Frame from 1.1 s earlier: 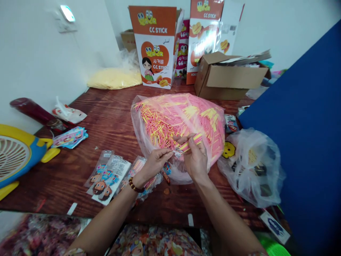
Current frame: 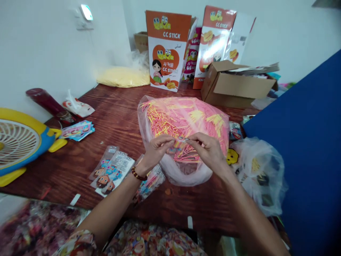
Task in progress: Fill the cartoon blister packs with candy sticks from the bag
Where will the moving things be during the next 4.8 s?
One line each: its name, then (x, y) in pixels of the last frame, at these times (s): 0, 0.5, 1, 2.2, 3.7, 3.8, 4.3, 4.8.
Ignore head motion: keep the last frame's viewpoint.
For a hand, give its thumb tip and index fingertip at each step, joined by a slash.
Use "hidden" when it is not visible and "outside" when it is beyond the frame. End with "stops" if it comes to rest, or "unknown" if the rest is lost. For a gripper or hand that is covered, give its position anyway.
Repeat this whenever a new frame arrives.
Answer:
clear cartoon blister pack: (178, 148) (139, 181) stops
clear cartoon blister pack: (104, 164) (104, 164) (111, 158) (109, 157) (98, 160) (98, 157) (113, 152) (161, 163)
bunch of pink and yellow candy sticks: (179, 147) (145, 174) (145, 173) (145, 173) (145, 173) (145, 173) (145, 173) hidden
left hand: (174, 142)/(177, 143) (144, 163)/(146, 164) (117, 163)/(112, 158) (108, 155)/(98, 156) (99, 153)/(98, 151) (99, 151)/(97, 147) (116, 141)/(111, 139) (168, 151)/(164, 154)
right hand: (185, 145)/(185, 148) (153, 166)/(156, 170) (198, 153)/(195, 154) (200, 153)/(199, 153) (192, 147)/(192, 148) (191, 149)/(190, 150) (189, 152)/(187, 152) (192, 144)/(191, 146)

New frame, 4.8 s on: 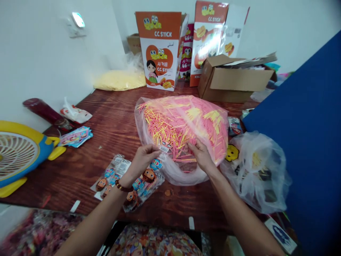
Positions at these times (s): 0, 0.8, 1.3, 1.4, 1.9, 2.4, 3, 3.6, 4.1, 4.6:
clear cartoon blister pack: (155, 165) (161, 172) (169, 168) (169, 168) (169, 167) (173, 162) (173, 153) (173, 152) (167, 154) (160, 165)
bunch of pink candy sticks: (191, 146) (194, 143) (197, 141) (197, 140) (197, 139) (184, 146) (176, 149) (174, 146) (169, 148) (161, 156)
left hand: (163, 152)/(160, 155) (171, 159)/(168, 161) (174, 158)/(173, 163) (174, 157)/(174, 163) (173, 156)/(174, 160) (175, 152)/(177, 154) (174, 146)/(175, 145) (176, 151)/(176, 148) (172, 154)/(169, 157) (163, 162)/(161, 165)
right hand: (187, 143)/(187, 144) (178, 151)/(174, 152) (198, 133)/(196, 132) (199, 132)/(197, 131) (199, 130)/(197, 130) (184, 140)/(179, 139) (184, 148)/(182, 145) (182, 141)/(183, 144) (170, 150)/(173, 152) (162, 156)/(167, 159)

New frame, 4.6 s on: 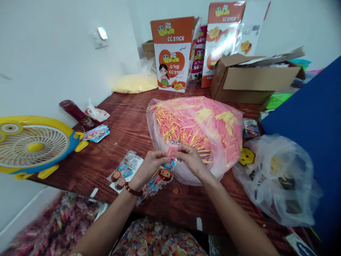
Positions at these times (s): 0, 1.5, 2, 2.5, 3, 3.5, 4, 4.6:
clear cartoon blister pack: (169, 161) (131, 177) (152, 178) (149, 181) hidden hidden hidden hidden
stack of filled candy packs: (153, 184) (155, 182) (152, 180) (149, 182) (148, 187) (145, 181) (149, 183) (150, 183)
bunch of pink candy sticks: (171, 153) (134, 171) (155, 172) (153, 173) hidden hidden hidden hidden
left hand: (173, 158)/(171, 162) (136, 175)/(133, 176) (150, 176)/(149, 163) (151, 177)/(148, 170) (148, 190)/(145, 175) (151, 189)/(145, 170) (152, 193)/(146, 171) (156, 189)/(148, 171)
right hand: (172, 152)/(177, 156) (163, 168)/(165, 176) (163, 190)/(168, 179) (157, 182)/(159, 177) (155, 188)/(156, 177) (154, 176)/(153, 169) (153, 194)/(155, 172) (156, 190)/(156, 169)

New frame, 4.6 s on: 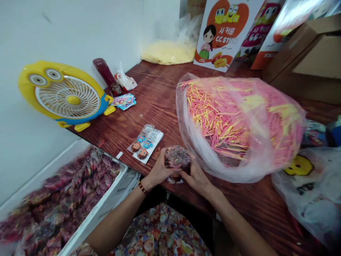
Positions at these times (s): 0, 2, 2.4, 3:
stack of filled candy packs: (177, 162) (180, 165) (108, 173) (63, 199)
left hand: (182, 170)/(174, 150) (185, 186)/(173, 154) (99, 202)/(84, 168) (43, 194)/(54, 186)

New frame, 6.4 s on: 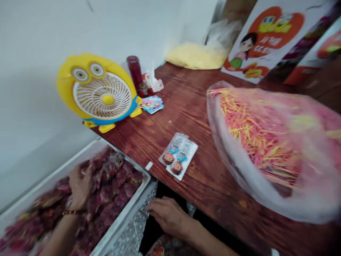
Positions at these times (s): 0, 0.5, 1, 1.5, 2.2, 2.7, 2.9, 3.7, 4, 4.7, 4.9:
clear cartoon blister pack: (173, 150) (175, 148) (173, 145) (176, 146) (198, 152) (248, 192) (236, 188) (227, 184) (249, 193) (281, 207) (283, 208)
left hand: (94, 164)/(94, 161) (179, 142)/(172, 141) (176, 140)/(169, 137) (178, 136)/(173, 134) (203, 142)/(199, 143) (260, 181)/(248, 182) (247, 174)/(241, 177) (239, 172)/(229, 173) (258, 180)/(249, 183) (298, 204)/(290, 206) (299, 203)/(290, 206)
right hand: (152, 213)/(146, 213) (187, 232)/(180, 232) (212, 240)/(204, 241) (229, 238)/(219, 239) (257, 201)/(243, 197) (266, 179)/(268, 186) (254, 176)/(253, 177) (239, 168)/(239, 171) (267, 177)/(265, 182) (312, 181)/(302, 180) (322, 187)/(315, 189)

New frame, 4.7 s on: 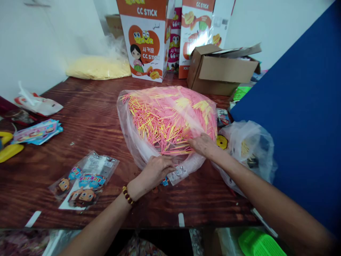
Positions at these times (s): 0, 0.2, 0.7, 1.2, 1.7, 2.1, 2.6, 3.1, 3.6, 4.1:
clear cartoon blister pack: (170, 178) (173, 177) (175, 173) (171, 171) (149, 178) (147, 180) (145, 180) (147, 181) (149, 174) (146, 173)
bunch of pink candy sticks: hidden hidden hidden hidden hidden hidden hidden (180, 143) (175, 139) (161, 145)
left hand: (176, 169)/(175, 173) (177, 167)/(176, 173) (180, 163)/(180, 169) (175, 159)/(177, 164) (147, 168)/(149, 169) (145, 171)/(148, 171) (142, 170)/(145, 170) (146, 171)/(148, 171) (149, 164)/(151, 166) (146, 163)/(150, 166)
right hand: (193, 144)/(191, 145) (198, 145)/(198, 148) (197, 139)/(197, 140) (196, 139)/(195, 140) (195, 140)/(193, 140) (182, 136)/(187, 140) (178, 139)/(179, 138) (174, 145)/(174, 144) (175, 133)/(174, 132) (158, 140)/(159, 137)

